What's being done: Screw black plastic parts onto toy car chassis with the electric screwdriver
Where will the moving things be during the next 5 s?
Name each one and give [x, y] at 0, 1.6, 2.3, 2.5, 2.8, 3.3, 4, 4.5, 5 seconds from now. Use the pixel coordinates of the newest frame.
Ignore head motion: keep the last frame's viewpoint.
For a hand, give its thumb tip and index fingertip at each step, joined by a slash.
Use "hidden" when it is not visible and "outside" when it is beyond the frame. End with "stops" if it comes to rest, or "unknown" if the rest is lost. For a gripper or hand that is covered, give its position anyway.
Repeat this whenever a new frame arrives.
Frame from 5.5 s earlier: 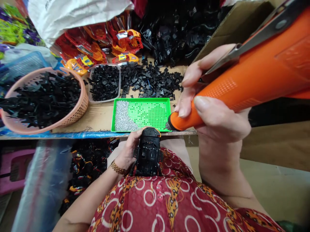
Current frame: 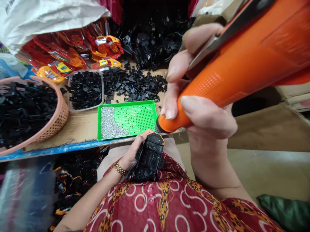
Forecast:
orange electric screwdriver: [247, 64] [177, 23] stops
black and orange toy car: [148, 158] [150, 166] [154, 157] [162, 154] [169, 159] [169, 152] [170, 149] [170, 144] [171, 145]
left hand: [151, 133]/[158, 140] [150, 140]/[156, 141] [161, 147]/[160, 134] [174, 149]/[168, 139] [173, 145]/[174, 142] [168, 144]/[175, 141] [173, 143]/[177, 138] [173, 141]/[178, 131] [174, 140]/[181, 136]

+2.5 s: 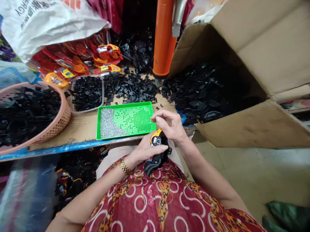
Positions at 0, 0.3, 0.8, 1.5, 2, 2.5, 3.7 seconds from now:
black and orange toy car: [157, 152] [164, 157] [165, 151] [167, 149] [166, 143] stops
left hand: [168, 147]/[164, 138] [168, 143]/[170, 141] [163, 143]/[171, 140] [169, 142]/[174, 138] [169, 140]/[175, 131] [169, 139]/[177, 136] [170, 141]/[176, 133]
right hand: [154, 118]/[151, 122] [150, 113]/[150, 121] [159, 112]/[160, 121] [162, 112]/[154, 121] [161, 110]/[156, 122] [166, 107]/[157, 120] [167, 116]/[167, 121]

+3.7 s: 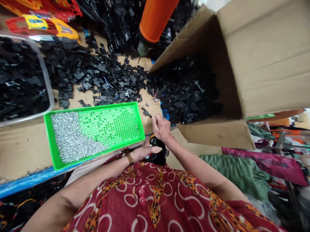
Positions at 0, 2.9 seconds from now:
orange electric screwdriver: [157, 16] [135, 49]
black and orange toy car: [157, 151] [131, 161]
left hand: [161, 149]/[163, 136] [128, 159]/[130, 141]

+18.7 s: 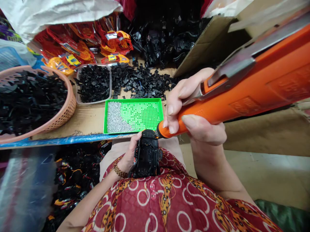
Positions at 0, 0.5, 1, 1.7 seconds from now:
orange electric screwdriver: [252, 90] hidden [252, 98] hidden
right hand: [175, 122]/[186, 103] [189, 116]/[189, 101] [171, 143]/[167, 127] [197, 116]/[202, 101]

